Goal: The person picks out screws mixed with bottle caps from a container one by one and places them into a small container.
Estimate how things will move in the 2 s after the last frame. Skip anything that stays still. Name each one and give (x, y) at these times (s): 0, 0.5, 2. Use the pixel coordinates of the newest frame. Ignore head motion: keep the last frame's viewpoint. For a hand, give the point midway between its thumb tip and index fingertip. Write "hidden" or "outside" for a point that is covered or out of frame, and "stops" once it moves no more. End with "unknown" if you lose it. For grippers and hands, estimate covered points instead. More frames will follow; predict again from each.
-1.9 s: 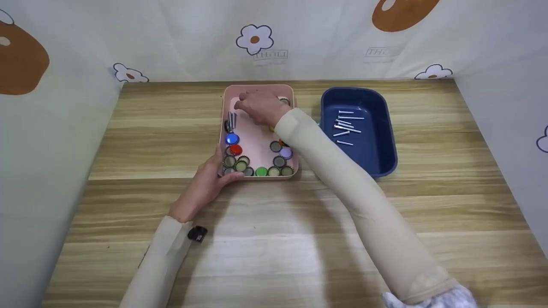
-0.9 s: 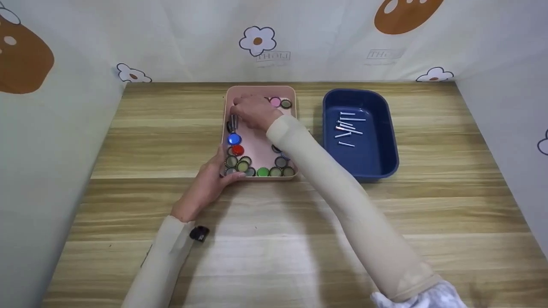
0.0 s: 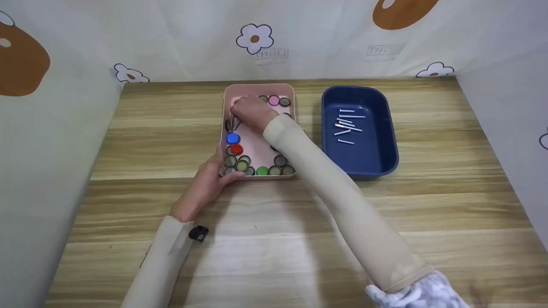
short silver screw: (237, 123) (240, 123) (251, 118)
right hand: (236, 115) (239, 119) (254, 118)

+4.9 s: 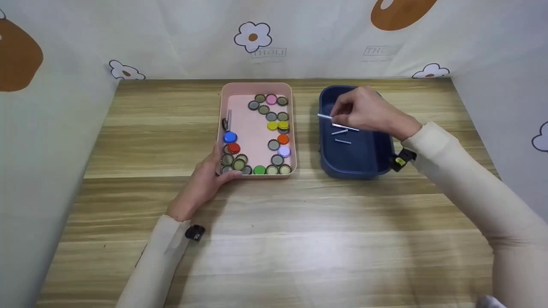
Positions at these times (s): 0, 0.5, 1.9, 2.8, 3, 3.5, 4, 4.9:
short silver screw: (326, 117) (341, 126) (344, 146) stops
right hand: (330, 122) (346, 131) (349, 150) (346, 147) (345, 145) (341, 141) (328, 137) (290, 147)

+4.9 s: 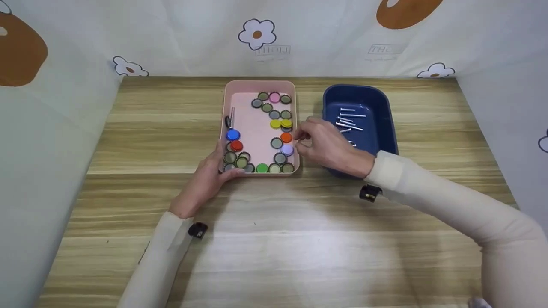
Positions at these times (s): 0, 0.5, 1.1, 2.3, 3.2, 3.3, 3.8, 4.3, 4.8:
right hand: (294, 145) (274, 143) (256, 136) (234, 131) (232, 128) (232, 127) (237, 124) (235, 124) (231, 126)

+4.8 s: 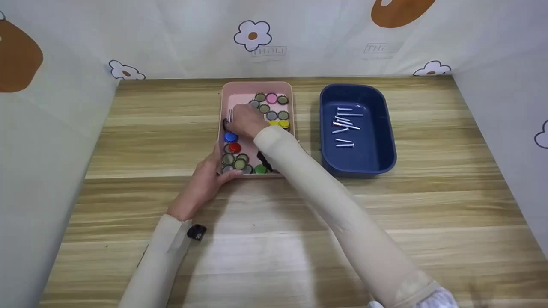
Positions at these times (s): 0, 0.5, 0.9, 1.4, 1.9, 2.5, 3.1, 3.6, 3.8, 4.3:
long silver screw: (230, 119) (232, 119) (235, 119) (237, 117) (242, 120) (252, 121) (268, 133) (289, 132) (298, 135) (321, 137)
right hand: (229, 128) (234, 130) (238, 126) (242, 124) (248, 126) (259, 130) (278, 141) (299, 138) (307, 140) (331, 141)

